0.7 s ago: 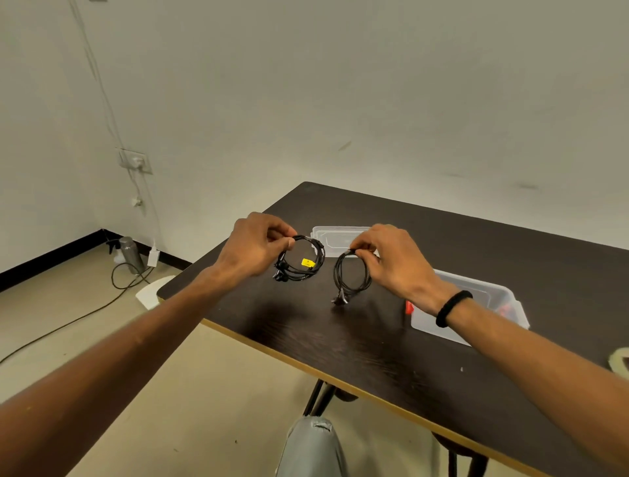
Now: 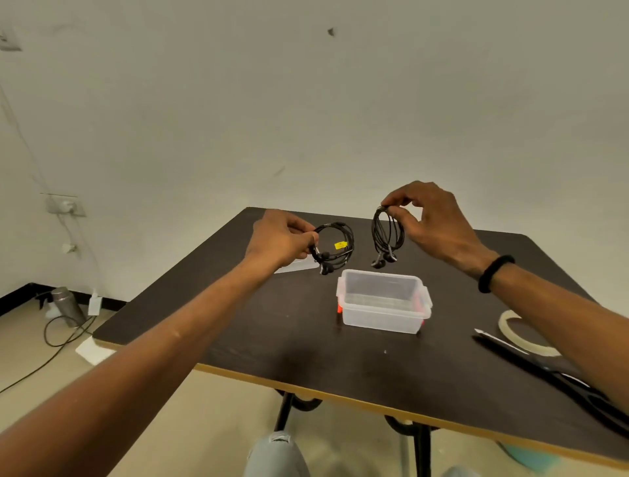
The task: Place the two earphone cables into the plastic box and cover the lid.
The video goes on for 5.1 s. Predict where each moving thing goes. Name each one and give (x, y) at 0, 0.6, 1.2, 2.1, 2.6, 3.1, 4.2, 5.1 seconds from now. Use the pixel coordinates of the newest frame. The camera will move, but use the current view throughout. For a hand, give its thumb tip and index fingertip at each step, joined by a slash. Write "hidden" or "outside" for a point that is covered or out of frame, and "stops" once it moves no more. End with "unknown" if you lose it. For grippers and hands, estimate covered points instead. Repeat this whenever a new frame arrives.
coiled black earphone cable: (332, 247) (364, 287) (365, 297) (371, 299) (367, 300) (367, 300) hidden hidden
coiled black earphone cable: (387, 234) (401, 290) (394, 292) (397, 305) (398, 305) (398, 305) hidden hidden
clear plastic lid: (298, 265) (298, 265) (298, 265) (298, 265) (288, 256) (299, 251) (386, 284) (383, 288)
left hand: (312, 236)/(311, 236) (355, 273)/(356, 275) (354, 279)/(349, 282) (363, 287)/(345, 297) (260, 245)/(260, 262) (270, 238)/(263, 255) (345, 274)/(347, 277) (349, 288)/(342, 293)
right hand: (392, 208)/(386, 206) (398, 269)/(393, 269) (389, 268)/(383, 270) (403, 291)/(389, 297) (335, 253)/(337, 254) (331, 246)/(329, 245) (425, 293)/(428, 284) (422, 293)/(424, 305)

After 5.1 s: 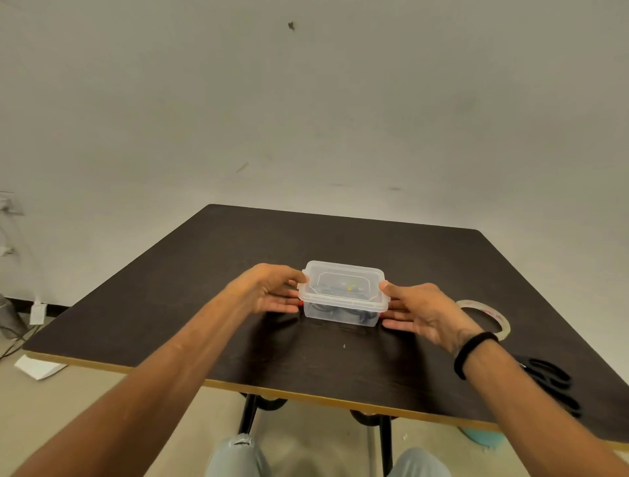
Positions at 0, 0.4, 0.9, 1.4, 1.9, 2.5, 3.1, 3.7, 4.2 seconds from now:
clear plastic lid: (343, 283) (343, 282) (351, 266) (356, 205) (349, 208) stops
clear plastic box with red latches: (343, 301) (343, 300) (349, 282) (356, 216) (349, 214) stops
roll of masking tape: (483, 320) (483, 320) (483, 320) (483, 320) (483, 320) (483, 320) (474, 330) (472, 336) (482, 344)
black-handled scissors: (539, 379) (539, 379) (539, 379) (539, 379) (539, 379) (539, 379) (493, 364) (551, 360) (542, 361)
left hand: (308, 284)/(302, 289) (310, 280)/(297, 282) (314, 257)/(315, 267) (331, 204)/(330, 208) (331, 201)/(320, 199) (384, 265)/(384, 264) (469, 293)/(447, 291) (460, 296)/(460, 296) (469, 300)/(467, 302)
right hand: (379, 287)/(381, 299) (379, 286)/(389, 293) (382, 275)/(385, 286) (379, 207)/(384, 214) (368, 205)/(374, 209) (428, 255)/(439, 255) (506, 350)/(494, 334) (551, 346)/(566, 348) (542, 342)/(555, 347)

